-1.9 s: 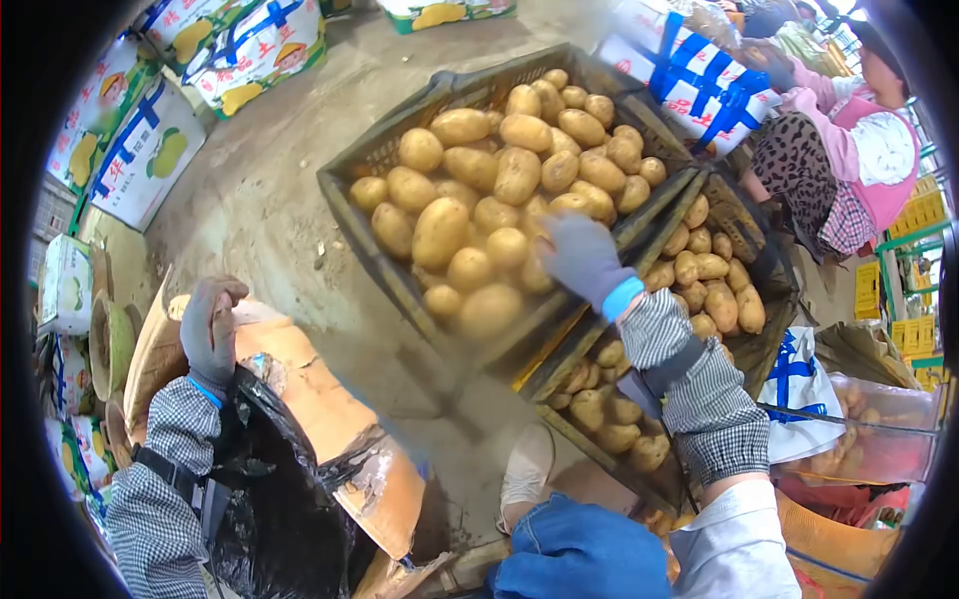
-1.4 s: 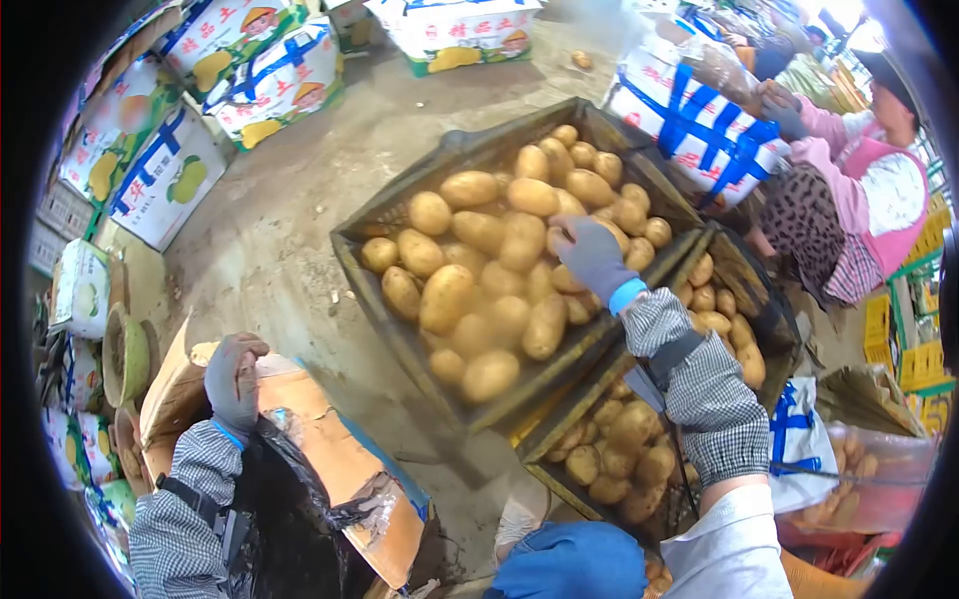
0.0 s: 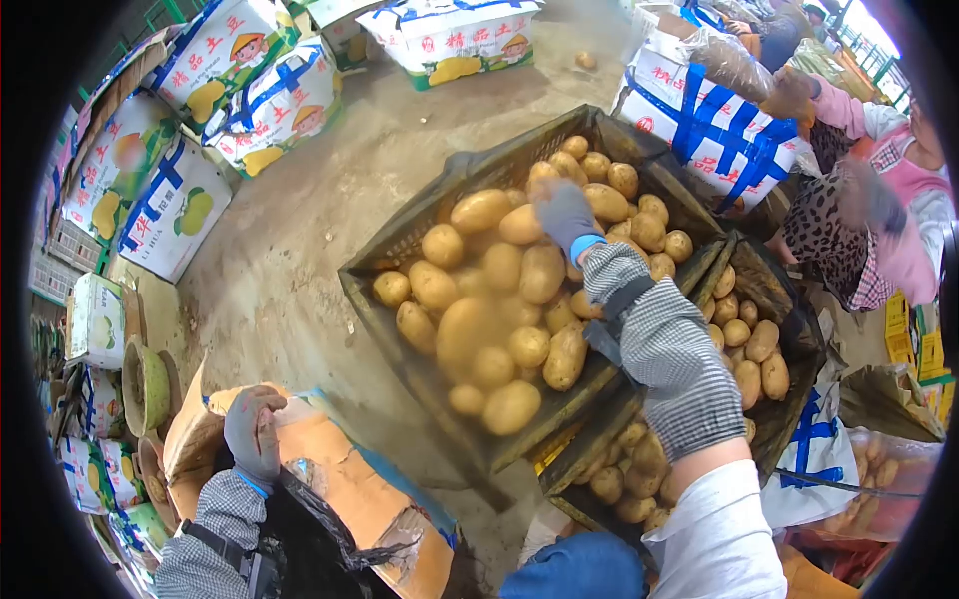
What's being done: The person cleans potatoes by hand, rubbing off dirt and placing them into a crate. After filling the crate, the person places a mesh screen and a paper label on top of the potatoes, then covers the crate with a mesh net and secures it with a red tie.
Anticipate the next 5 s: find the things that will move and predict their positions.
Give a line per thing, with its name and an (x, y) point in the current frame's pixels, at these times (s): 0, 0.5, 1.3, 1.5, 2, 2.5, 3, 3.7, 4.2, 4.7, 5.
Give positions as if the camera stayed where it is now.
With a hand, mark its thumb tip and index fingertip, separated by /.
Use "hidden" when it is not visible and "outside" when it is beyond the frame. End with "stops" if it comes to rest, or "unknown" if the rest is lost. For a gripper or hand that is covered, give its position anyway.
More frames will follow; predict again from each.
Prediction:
cardboard box with black plastic liner: (300, 512) (307, 503) (336, 508) (339, 510) (334, 515) (314, 531) (312, 524) (313, 528) (300, 528) (303, 520) (302, 520)
right hand: (532, 198)/(547, 177) (526, 179)/(528, 170) (626, 212)/(628, 193) (628, 207)/(631, 187) (613, 333)/(608, 324) (590, 336)/(591, 326) (590, 298)/(584, 268) (546, 304)/(547, 271) (472, 245)/(479, 242) (546, 206)/(542, 186) (536, 218)/(534, 198)

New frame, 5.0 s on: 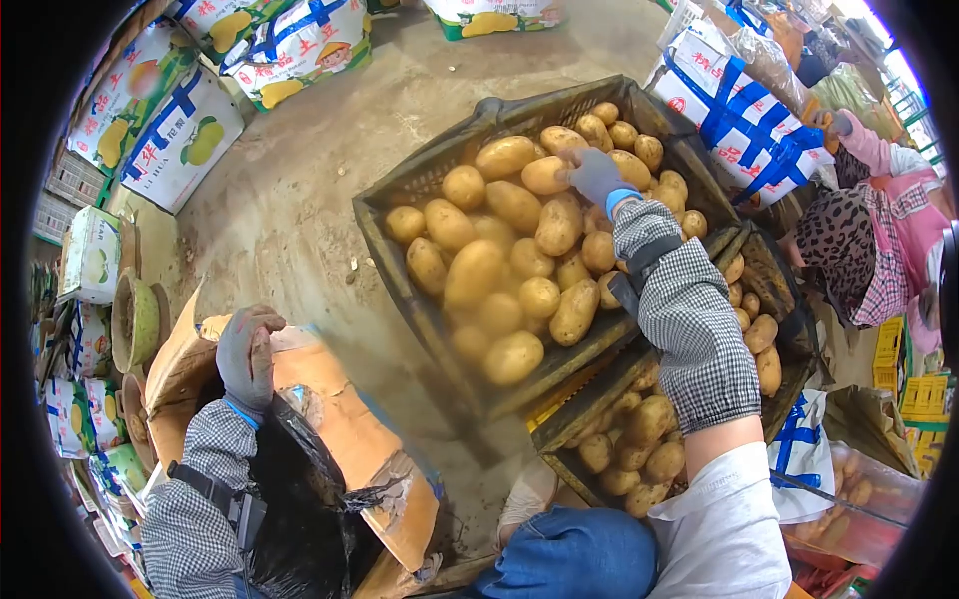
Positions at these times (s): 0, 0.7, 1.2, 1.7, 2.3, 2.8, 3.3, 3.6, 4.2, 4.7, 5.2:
cardboard box with black plastic liner: (288, 457) (296, 458) (310, 474) (311, 489) (306, 482) (310, 482) (311, 476) (312, 472) (307, 472) (308, 468) (315, 459)
right hand: (563, 171)/(563, 153) (505, 213)/(503, 205) (691, 273)/(696, 253) (629, 369)/(633, 348) (607, 228)/(638, 204) (646, 242)/(640, 223) (576, 260)/(565, 242) (567, 268)/(552, 252) (672, 236)/(687, 224) (697, 232)/(699, 219) (720, 206)/(724, 202)

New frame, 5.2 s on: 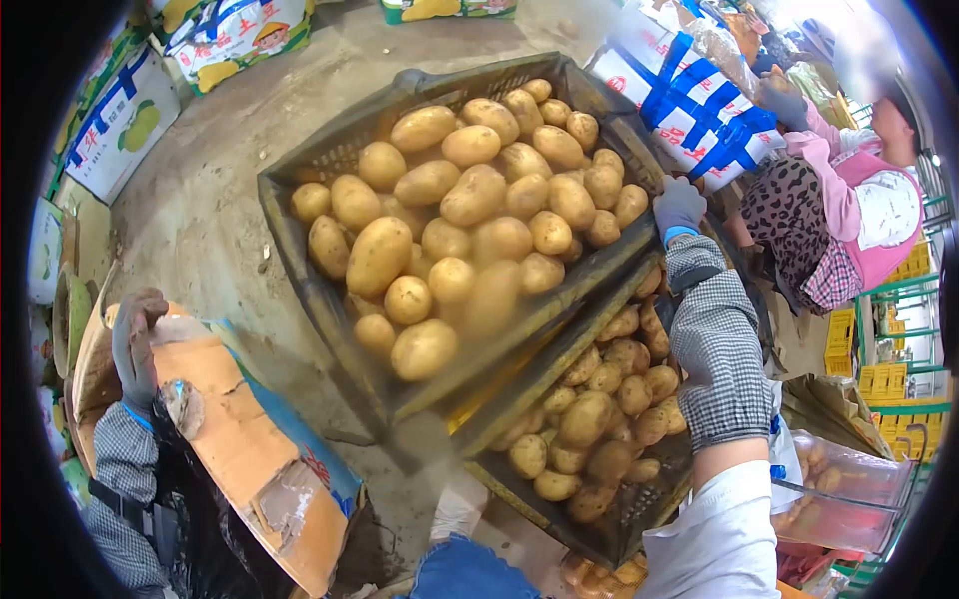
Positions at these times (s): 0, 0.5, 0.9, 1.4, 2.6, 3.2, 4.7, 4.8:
plump oval potato: (571, 201) (571, 201) (569, 195) (643, 175) (572, 195) stops
smooth yellow potato: hidden hidden hidden (559, 235) (559, 235) hidden (520, 270) (524, 270)
left hand: (138, 318)/(157, 313) (137, 323)/(156, 315) (138, 317)/(158, 313) (137, 319)/(156, 314) (142, 319)/(159, 317) (143, 318)/(159, 315) (404, 350)/(401, 328) (404, 346)/(400, 329)
right hand: (660, 185)/(665, 180) (595, 189)/(588, 169) (562, 203)/(575, 177) (662, 162)/(641, 158) (617, 142)/(603, 149) (511, 248)/(519, 212) (523, 281)/(524, 241) (533, 281)/(533, 243)

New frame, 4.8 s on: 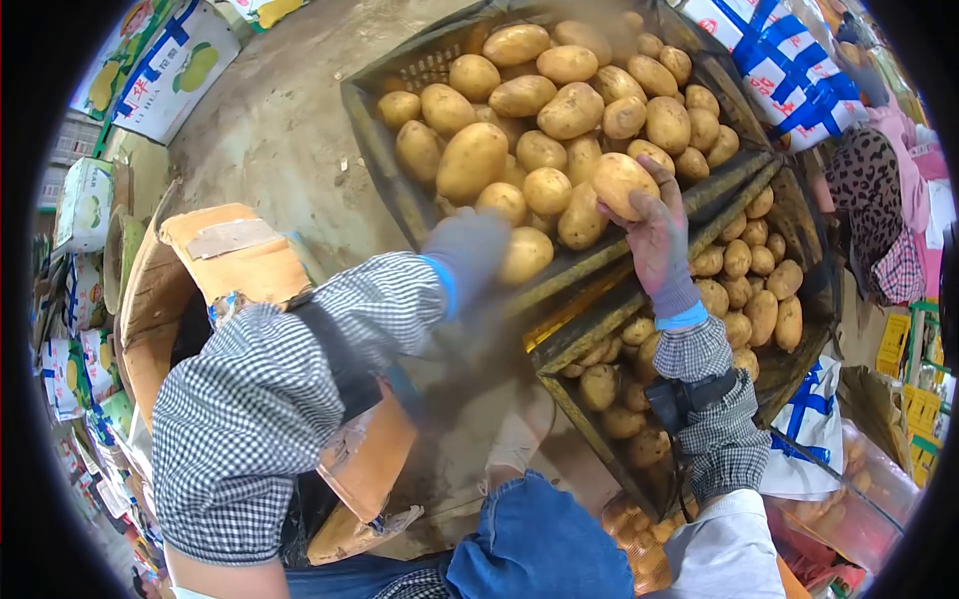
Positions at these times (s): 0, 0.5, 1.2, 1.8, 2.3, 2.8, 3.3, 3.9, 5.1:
cardboard box with black plastic liner: (262, 374) (262, 374) (262, 374) (250, 404) (247, 400) (241, 416) (245, 406) (249, 391) (335, 379)
smooth yellow potato: (625, 186) (610, 189) (550, 188) (542, 193) (542, 193) hidden hidden hidden hidden
elongated speckled potato: (650, 159) (650, 159) (650, 159) (650, 159) (650, 159) (650, 159) (650, 159) (652, 161) (733, 122)
large rounded yellow potato: (521, 255) (541, 243) hidden hidden hidden hidden hidden hidden hidden
left hand: (493, 254)/(490, 236) (519, 269)/(519, 251) (291, 266)/(302, 229) (271, 301)/(274, 279) (274, 297)/(278, 274) (277, 301)/(278, 282) (276, 297)/(278, 275) (277, 293)/(279, 277) (656, 156)/(680, 108)
right hand: (641, 192)/(639, 157) (623, 195)/(626, 162) (486, 231)/(460, 205) (481, 292)/(474, 269) (466, 248)/(457, 227) (464, 173)/(469, 150) (469, 168)/(479, 128) (655, 157)/(670, 148) (737, 126)/(750, 120)

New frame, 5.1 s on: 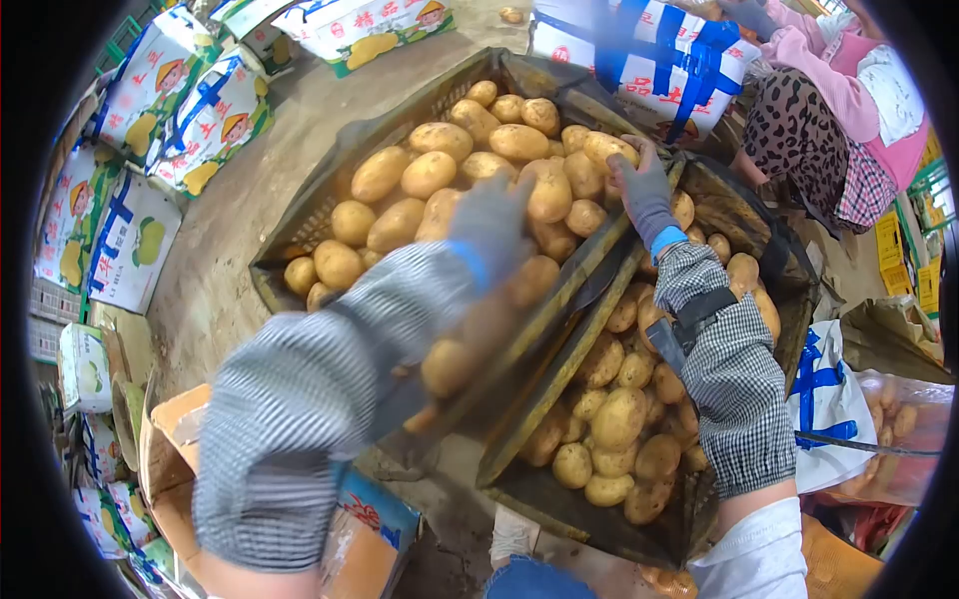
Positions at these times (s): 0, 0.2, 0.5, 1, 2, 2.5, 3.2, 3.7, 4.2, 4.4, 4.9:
cardboard box with black plastic liner: (270, 524) (270, 524) (270, 524) (270, 524) (270, 524) (270, 524) (256, 514) (243, 517) stops
plump oval potato: (547, 190) (554, 189) (519, 253) (519, 242) stops
left hand: (521, 241)/(527, 178) (551, 219)/(562, 160) (500, 260)/(555, 228) (531, 224)/(540, 181) (540, 164)/(542, 136) (409, 208)/(416, 177) (225, 446)/(224, 428) (235, 447)/(233, 433) stops
right hand: (611, 155)/(625, 138) (619, 150)/(626, 142) (617, 153)/(626, 140) (611, 156)/(623, 141) (605, 168)/(623, 144) (586, 171)/(605, 138) (469, 220)/(469, 216) (451, 157)/(451, 124) (404, 235)/(405, 199) (412, 213)/(400, 191) (431, 146)/(431, 126)

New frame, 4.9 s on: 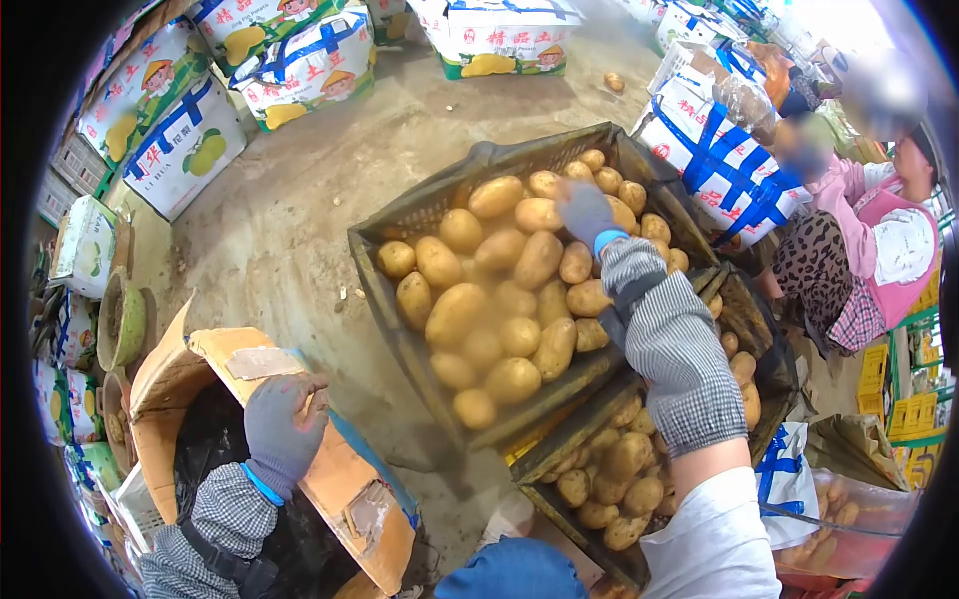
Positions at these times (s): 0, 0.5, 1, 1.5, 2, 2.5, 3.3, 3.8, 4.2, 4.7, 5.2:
cardboard box with black plastic liner: (267, 467) (260, 472) (245, 428) (271, 469) (271, 469) (271, 469) (271, 469) (271, 469) hidden hidden hidden
left hand: (321, 398)/(318, 387) (318, 397)/(315, 389) (316, 410)/(308, 401) (327, 481)/(319, 453) outside outside/(320, 597) unknown
right hand: (559, 197)/(560, 178) (541, 188)/(549, 187) (653, 449)/(659, 421) outside unknown

